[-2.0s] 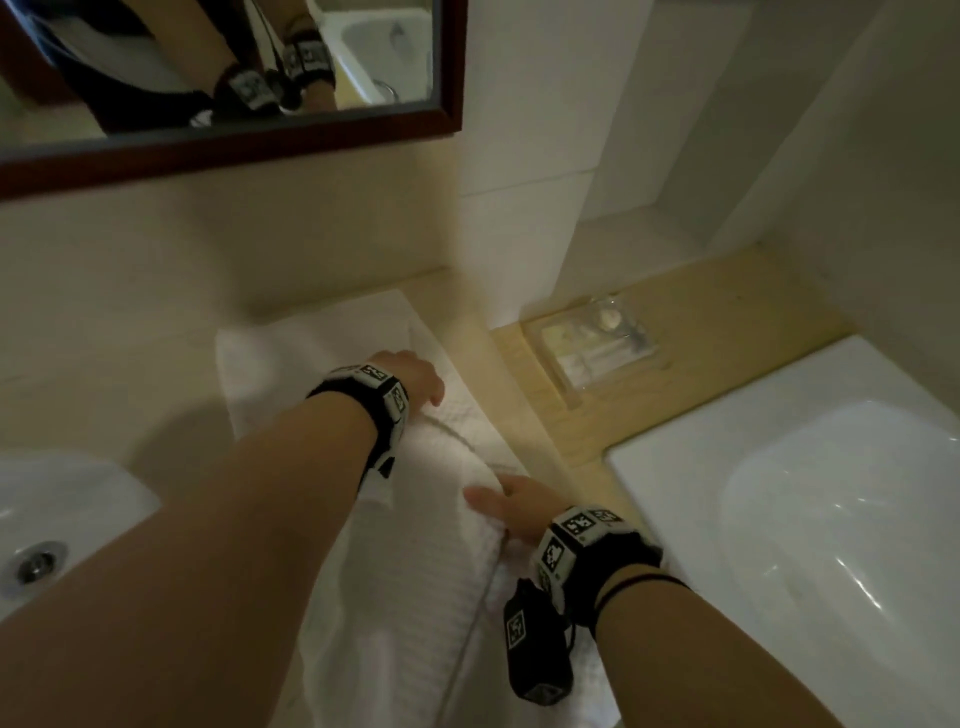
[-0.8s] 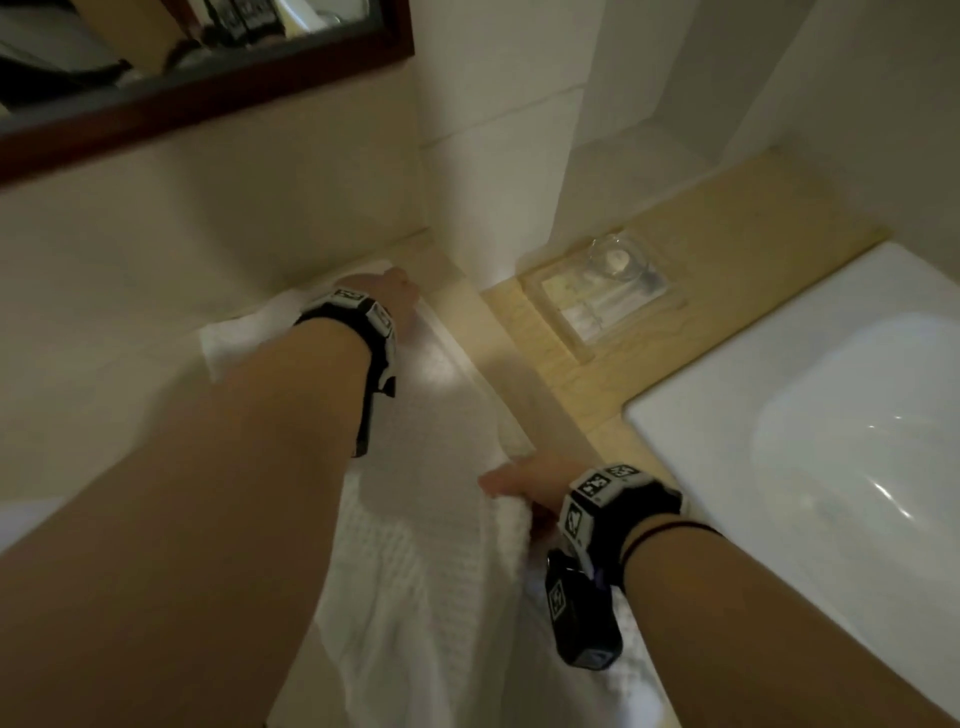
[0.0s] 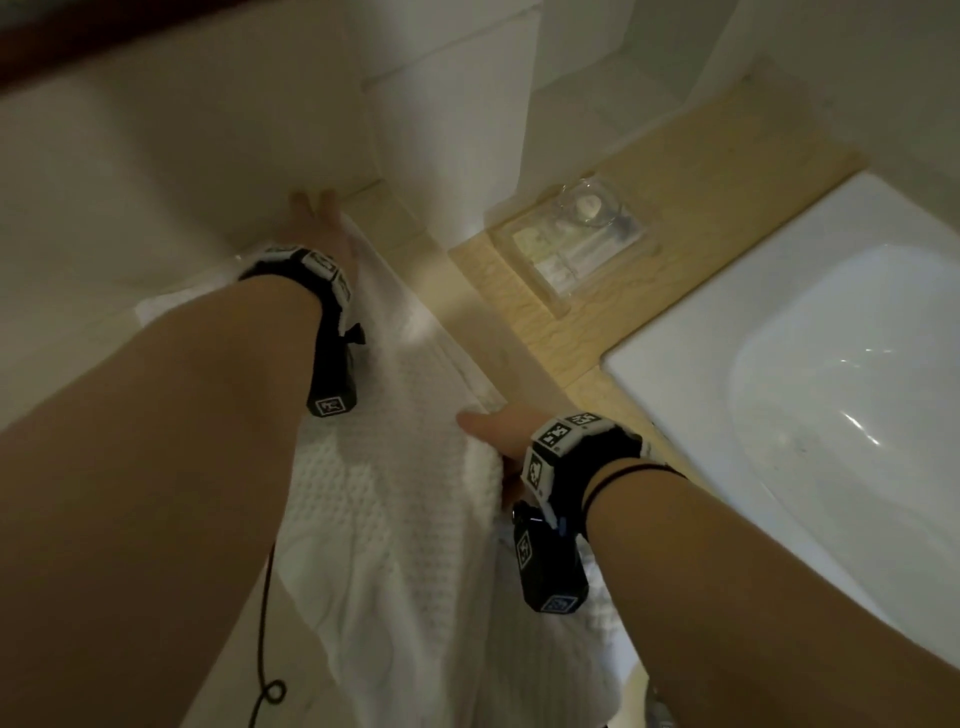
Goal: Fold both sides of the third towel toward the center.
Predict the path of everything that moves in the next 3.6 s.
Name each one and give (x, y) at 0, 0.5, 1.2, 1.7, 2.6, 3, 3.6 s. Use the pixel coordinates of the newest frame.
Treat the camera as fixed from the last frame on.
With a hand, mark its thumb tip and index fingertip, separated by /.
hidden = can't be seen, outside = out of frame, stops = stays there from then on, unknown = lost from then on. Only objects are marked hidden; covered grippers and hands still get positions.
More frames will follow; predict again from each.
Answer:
white textured towel: (405, 458) (425, 493) (454, 488) (473, 488) (488, 512) (503, 548) (466, 537)
left hand: (345, 250)/(328, 197) (423, 388)/(420, 339) (433, 368)/(465, 324) (483, 343)/(481, 332) (515, 532)/(456, 477) (497, 565)/(450, 502) (363, 595)/(303, 557)
right hand: (451, 410)/(474, 436) (439, 419)/(463, 452) (556, 476)/(566, 466) (577, 453)/(573, 450) (654, 658)/(644, 616) (666, 570)/(671, 592) (644, 524)/(641, 490)

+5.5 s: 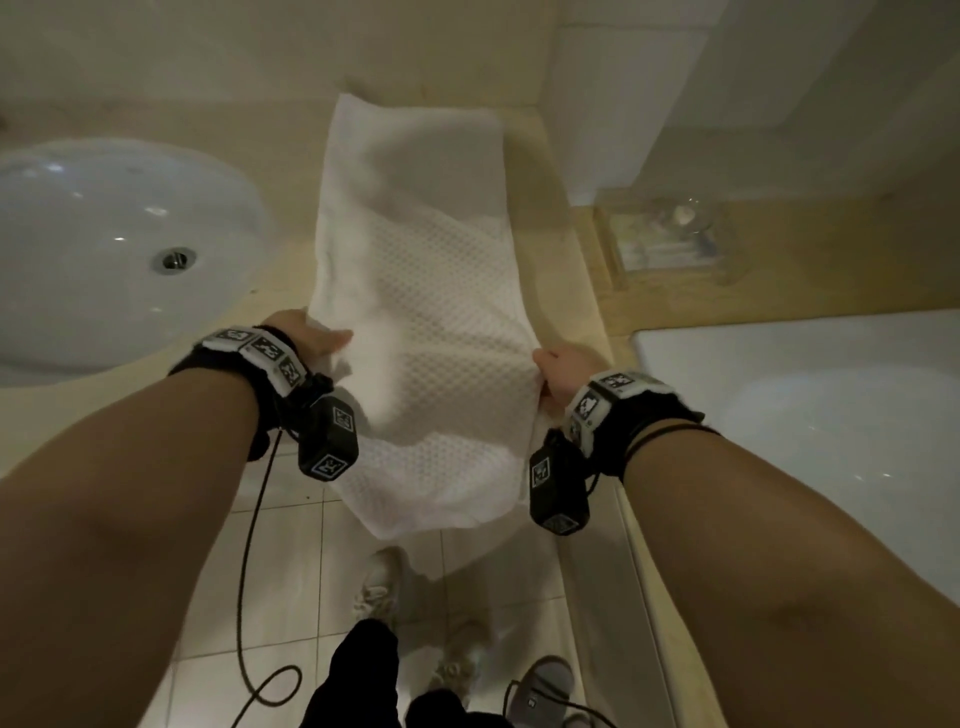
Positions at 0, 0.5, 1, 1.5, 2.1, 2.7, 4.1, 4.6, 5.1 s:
white textured towel: (427, 315) (423, 308) (421, 299) (421, 280) (424, 294) (412, 300) (437, 305) stops
right hand: (539, 359)/(540, 372) (516, 338)/(532, 322) (497, 243)/(516, 248) (487, 163)/(503, 169) (492, 183)/(505, 170) (514, 409)/(533, 382) (559, 421)/(568, 429) (536, 336)/(549, 347) (542, 338)/(548, 326)

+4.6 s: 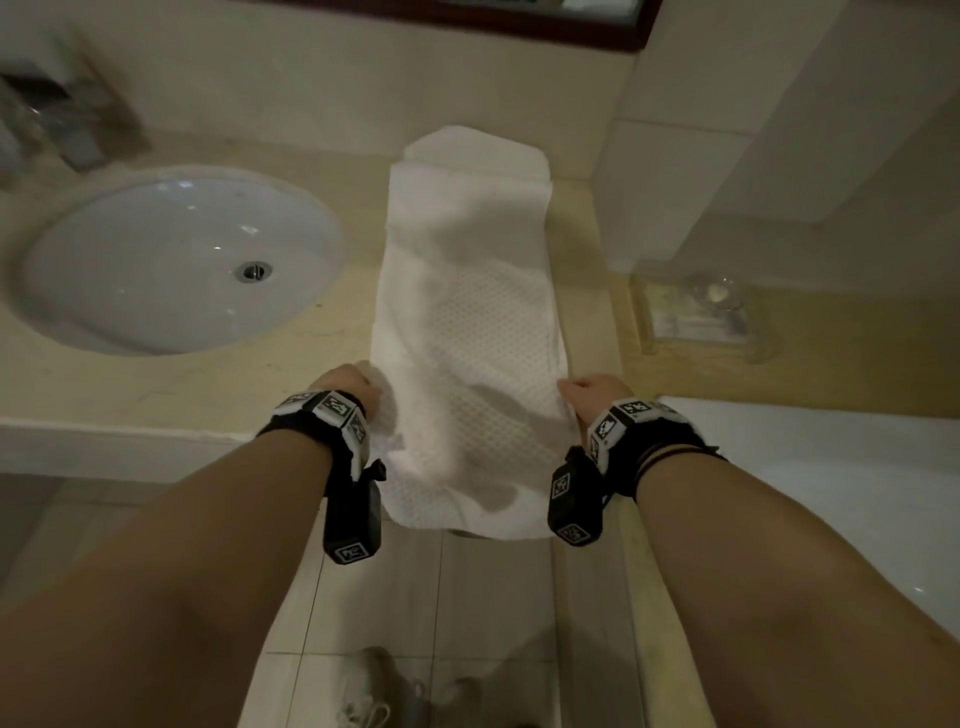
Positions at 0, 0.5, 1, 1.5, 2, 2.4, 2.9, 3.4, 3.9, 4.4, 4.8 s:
white textured towel: (471, 333) (470, 337) (469, 327) (472, 329) (470, 308) (473, 307) (472, 295) (463, 274) (462, 256) (460, 274) (463, 292)
right hand: (561, 379)/(571, 391) (566, 383)/(574, 373) (535, 332)/(535, 295) (501, 314)/(526, 280) (496, 295)/(520, 263) (513, 264)/(536, 239) (499, 252)/(513, 219) (500, 207)/(498, 196) (518, 128)/(512, 118) (479, 220)/(486, 176) (512, 287)/(530, 256)

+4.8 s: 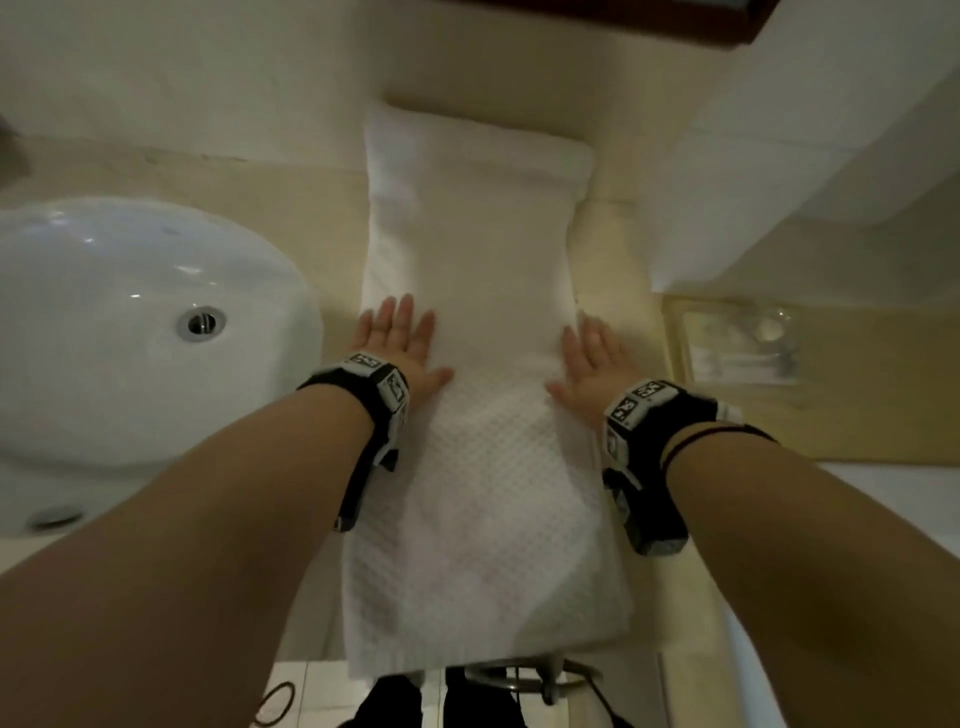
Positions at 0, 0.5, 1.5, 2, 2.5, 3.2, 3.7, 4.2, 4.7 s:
white textured towel: (480, 383) (481, 409) (489, 438) (480, 418) (478, 438) (476, 457) (478, 435) (486, 435) (487, 438)
left hand: (451, 371)/(429, 312) (448, 539)/(419, 462) (388, 590)/(397, 555) (384, 573)/(397, 534) (356, 599)/(395, 564) (339, 623)/(380, 574) (348, 578)/(344, 550) (408, 610)/(425, 541) (403, 610)/(402, 576)
right hand: (545, 381)/(565, 328) (561, 521)/(581, 460) (546, 582)/(531, 552) (583, 570)/(558, 521) (611, 603)/(599, 582) (592, 628)/(599, 591) (531, 624)/(516, 587) (565, 584)/(539, 558) (580, 621)/(561, 573)

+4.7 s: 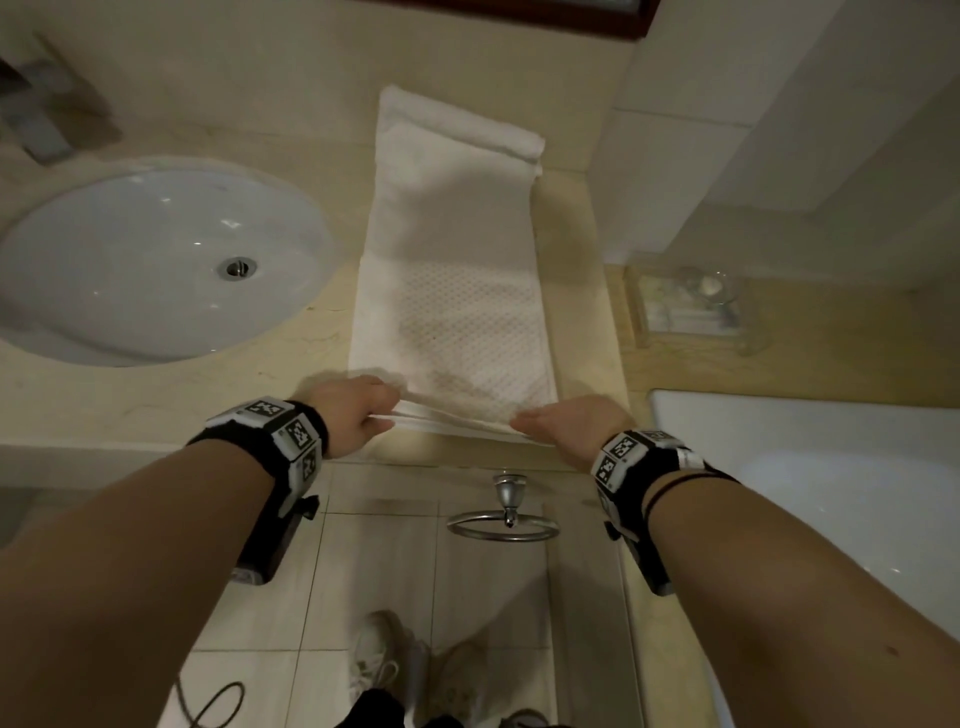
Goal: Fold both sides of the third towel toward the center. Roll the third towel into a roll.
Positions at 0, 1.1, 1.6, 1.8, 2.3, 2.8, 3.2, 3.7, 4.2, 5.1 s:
white textured towel: (453, 273) (451, 294) (451, 306) (449, 303) (450, 300) (449, 291) (446, 295) (450, 306) (453, 300) (456, 286)
left hand: (393, 416)/(394, 405) (377, 413)/(392, 383) (400, 449)/(412, 383) (379, 480)/(399, 403) (445, 445)/(441, 376) (450, 421)/(427, 348) (415, 471)/(419, 392) (339, 505)/(418, 436) (355, 474)/(411, 414) (352, 410)/(352, 385)
right hand: (527, 433)/(517, 415) (518, 434)/(522, 433) (537, 416)/(546, 388) (559, 407)/(552, 394) (497, 402)/(517, 363) (488, 376)/(509, 340) (504, 401)/(511, 362) (538, 496)/(536, 417) (495, 453)/(470, 426) (539, 402)/(541, 389)

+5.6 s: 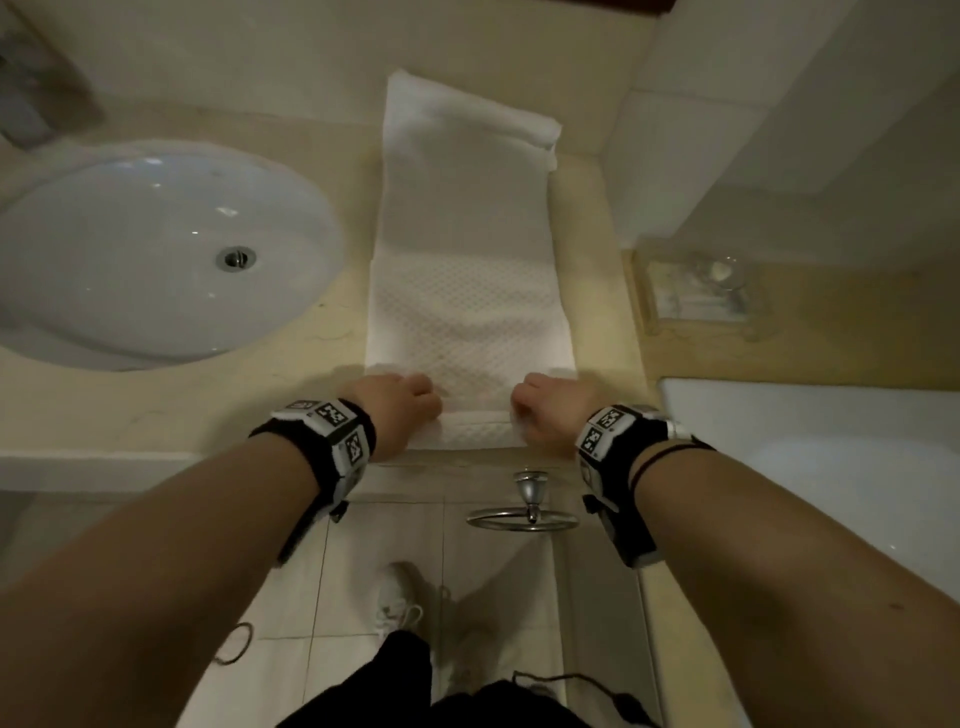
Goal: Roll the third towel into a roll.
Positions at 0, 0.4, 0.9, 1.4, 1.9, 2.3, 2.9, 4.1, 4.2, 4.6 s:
white textured towel: (470, 273) (467, 254) (476, 244) (474, 240) (469, 219) (467, 213) (463, 218) (465, 233) stops
left hand: (415, 425)/(441, 404) (429, 401)/(427, 381) (428, 349)/(435, 321) (428, 361)/(438, 326) (443, 320)/(454, 301) (444, 328)/(454, 296) (441, 320)/(449, 288) (449, 322)/(459, 291) (452, 334)/(456, 292) (441, 332)/(444, 293)
right hand: (513, 412)/(512, 400) (525, 398)/(522, 371) (527, 371)/(511, 356) (523, 333)/(513, 329) (504, 328)/(498, 315) (501, 298)/(500, 293) (465, 307)/(480, 304) (468, 334)/(496, 318) (469, 333)/(496, 314) (498, 349)/(485, 293)

